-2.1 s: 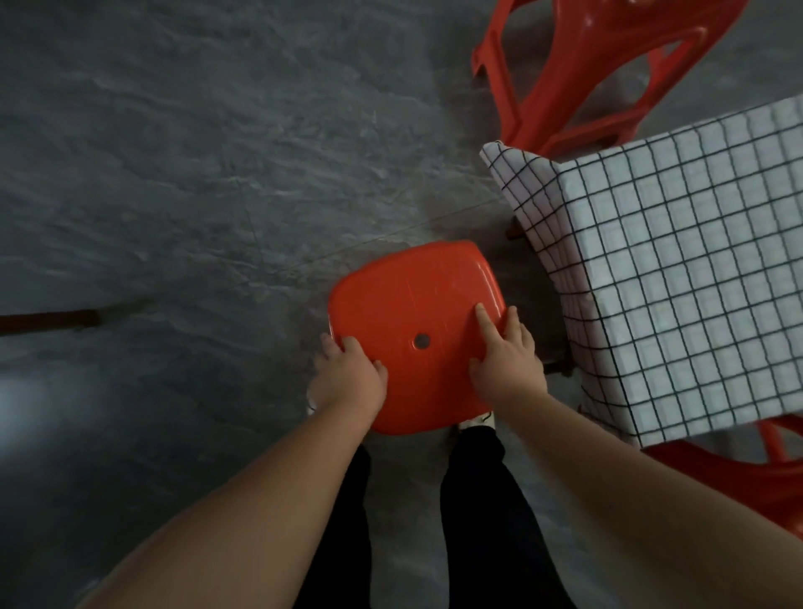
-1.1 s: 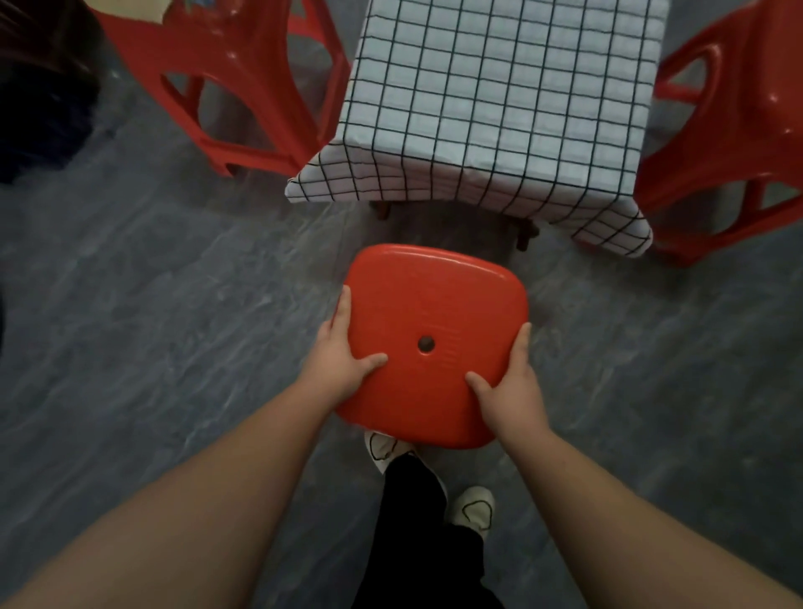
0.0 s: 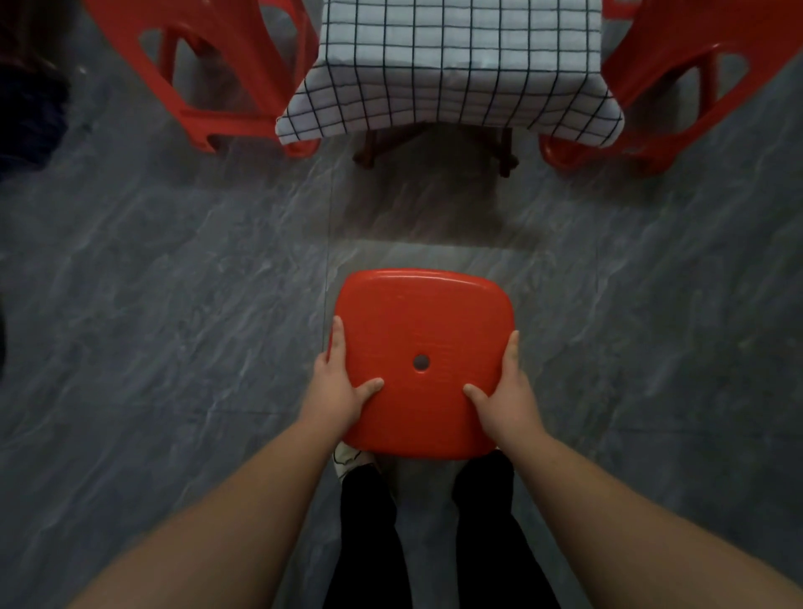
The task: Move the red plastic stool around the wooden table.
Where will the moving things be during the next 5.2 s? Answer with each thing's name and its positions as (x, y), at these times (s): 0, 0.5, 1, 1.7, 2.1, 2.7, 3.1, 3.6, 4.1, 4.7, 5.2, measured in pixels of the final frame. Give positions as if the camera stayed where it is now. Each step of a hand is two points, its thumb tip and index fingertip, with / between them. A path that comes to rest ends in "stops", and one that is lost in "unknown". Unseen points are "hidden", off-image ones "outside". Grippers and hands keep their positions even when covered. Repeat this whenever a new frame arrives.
plain red plastic stool: (423, 362) (422, 392) (423, 399) (421, 337) stops
left hand: (382, 377)/(333, 314) (381, 407)/(331, 344) (371, 404)/(334, 350) unknown
right hand: (464, 385)/(520, 330) (464, 415)/(521, 360) (482, 400)/(511, 363) unknown

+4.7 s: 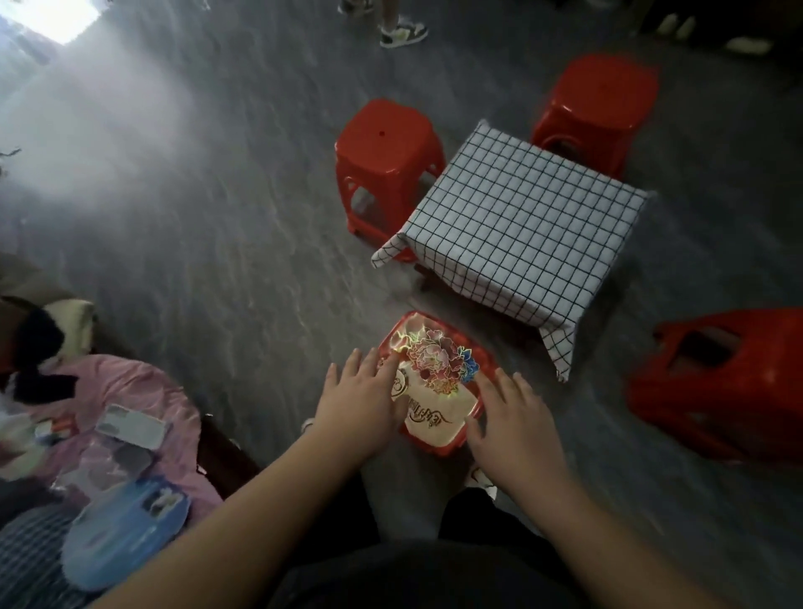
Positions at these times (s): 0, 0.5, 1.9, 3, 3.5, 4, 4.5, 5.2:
red stool with floral seat: (430, 380) (430, 380) (436, 383) (420, 444) (408, 452) (407, 453) (411, 446) (411, 446)
left hand: (409, 389)/(396, 344) (337, 354)/(350, 323) (389, 379)/(399, 337) (348, 453)/(372, 414) (333, 460)/(360, 423) (331, 417)/(352, 393) (224, 303)/(257, 273) (77, 69)/(96, 38)
right hand: (466, 412)/(481, 366) (375, 402)/(408, 382) (414, 401)/(452, 392) (384, 478)/(426, 472) (376, 490)/(416, 483) (365, 456)/(400, 448) (249, 365)/(294, 351) (100, 100)/(137, 77)

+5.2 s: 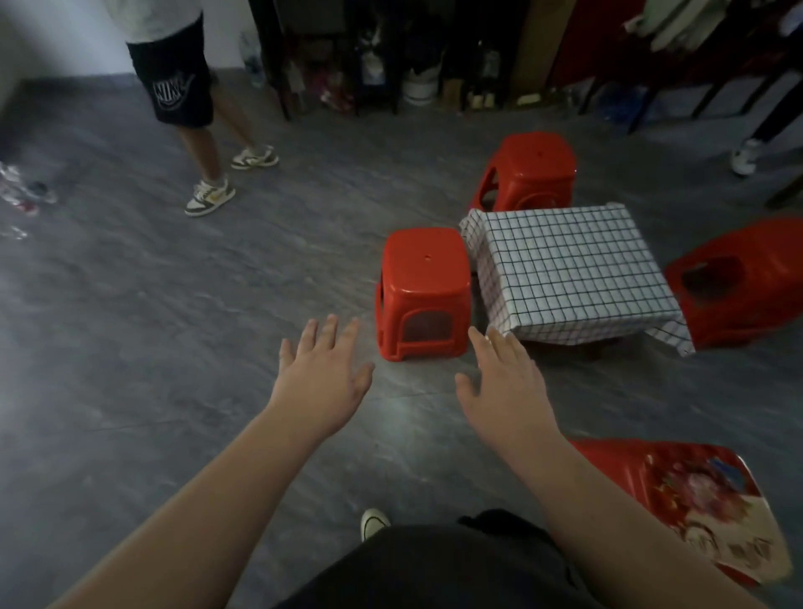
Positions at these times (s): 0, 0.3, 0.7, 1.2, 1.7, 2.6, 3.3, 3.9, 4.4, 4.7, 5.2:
plain red plastic stool: (424, 289) (424, 289) (424, 289) (424, 289) (424, 289) (425, 292) (397, 301) (363, 308) (355, 303) stops
left hand: (370, 360)/(351, 312) (335, 302)/(317, 262) (359, 194)/(350, 166) (420, 131)/(427, 112) (432, 131)/(455, 134) (401, 251)/(428, 238) (364, 255)/(391, 244) (326, 259)/(353, 248) (322, 241)/(342, 236) (305, 180)/(328, 173) (271, 99)/(298, 86)
right hand: (458, 371)/(476, 323) (416, 309)/(433, 266) (418, 209)/(436, 185) (457, 154)/(483, 141) (426, 173)/(456, 182) (403, 271)/(433, 282) (366, 276)/(394, 287) (326, 283)/(354, 294) (322, 279)/(343, 289) (301, 223)/(327, 229) (262, 122)/(294, 118)

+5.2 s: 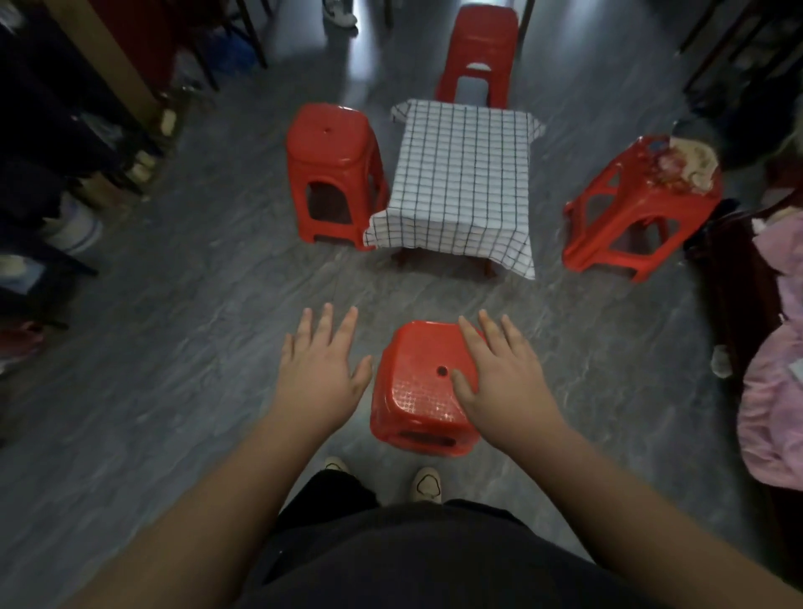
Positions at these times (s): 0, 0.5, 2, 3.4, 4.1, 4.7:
plain red plastic stool: (334, 166) (334, 166) (334, 166) (334, 166) (331, 165) (295, 159)
left hand: (370, 350)/(349, 302) (116, 259)/(97, 222) outside (283, 85)/(306, 86) (297, 119)/(324, 109) (261, 111)/(288, 101)
right hand: (452, 364)/(464, 310) (195, 252)/(213, 211) outside (271, 100)/(288, 115) (291, 132)/(309, 144) (254, 126)/(271, 138)

